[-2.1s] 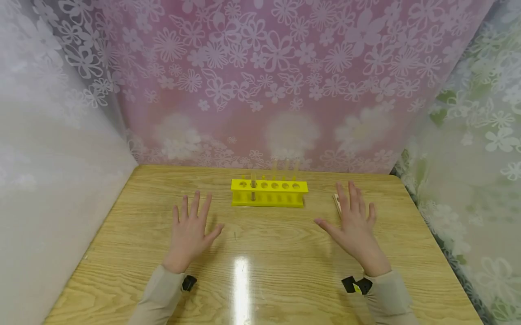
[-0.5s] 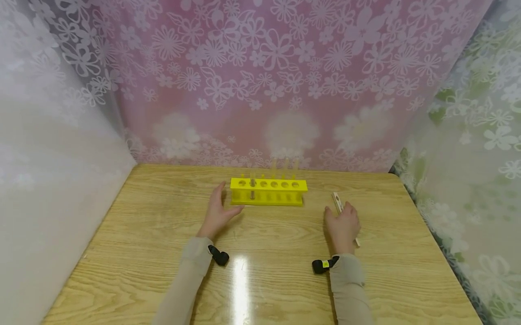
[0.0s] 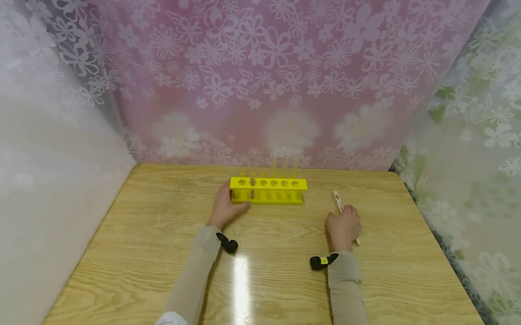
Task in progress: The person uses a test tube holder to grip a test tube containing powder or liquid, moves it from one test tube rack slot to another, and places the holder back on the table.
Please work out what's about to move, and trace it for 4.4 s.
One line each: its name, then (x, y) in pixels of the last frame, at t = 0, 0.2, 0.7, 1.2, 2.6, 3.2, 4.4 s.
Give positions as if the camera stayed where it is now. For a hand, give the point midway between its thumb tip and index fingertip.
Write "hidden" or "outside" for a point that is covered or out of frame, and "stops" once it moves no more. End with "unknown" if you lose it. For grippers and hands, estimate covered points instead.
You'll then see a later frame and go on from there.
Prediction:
wooden test tube holder: (340, 206) (340, 207) (339, 206) (339, 207) (343, 197) (340, 186) (307, 177)
right hand: (345, 210) (345, 212) (347, 211) (347, 212) (350, 202) (346, 192) (314, 183)

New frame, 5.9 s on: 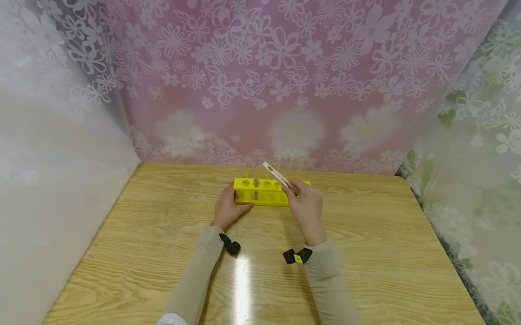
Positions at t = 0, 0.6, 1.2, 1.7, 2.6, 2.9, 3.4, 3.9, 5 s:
wooden test tube holder: (281, 178) (275, 176) (271, 176) (270, 180) stops
right hand: (289, 183) (283, 181) (279, 179) (279, 181) (278, 186) stops

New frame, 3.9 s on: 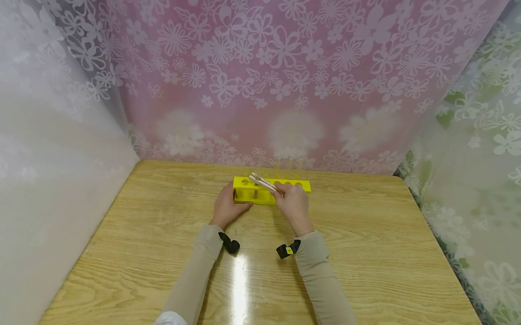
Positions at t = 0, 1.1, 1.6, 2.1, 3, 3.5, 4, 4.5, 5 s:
wooden test tube holder: (268, 184) (270, 182) (271, 180) (273, 178) (277, 175) (281, 173) (286, 174) stops
small glass test tube with dark contents: (256, 186) (257, 183) (258, 181) (259, 179) (260, 176) (265, 173) (271, 174) stops
right hand: (277, 187) (278, 185) (281, 182) (283, 181) (286, 179) (292, 178) stops

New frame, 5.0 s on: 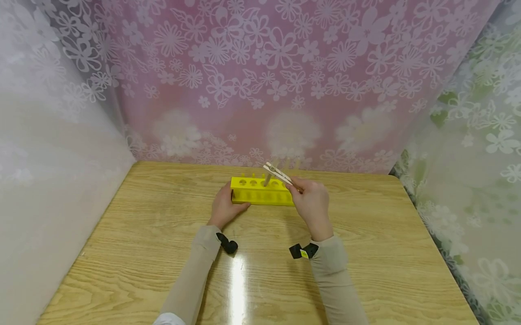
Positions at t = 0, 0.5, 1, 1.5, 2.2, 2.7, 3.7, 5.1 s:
wooden test tube holder: (282, 176) (280, 177) (277, 182) (275, 184) (274, 185) (274, 185) (273, 183) (276, 176)
right hand: (292, 180) (290, 180) (287, 184) (285, 187) (285, 188) (285, 189) (285, 186) (286, 180)

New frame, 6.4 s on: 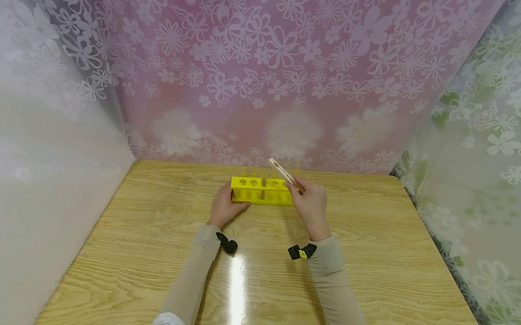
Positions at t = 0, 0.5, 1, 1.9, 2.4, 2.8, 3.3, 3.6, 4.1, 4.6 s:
wooden test tube holder: (287, 175) (293, 173) (304, 174) (325, 181) (333, 187) (337, 193) (335, 200) (335, 202) stops
right hand: (293, 179) (300, 178) (311, 179) (332, 186) (339, 191) (343, 197) (340, 204) (341, 206) stops

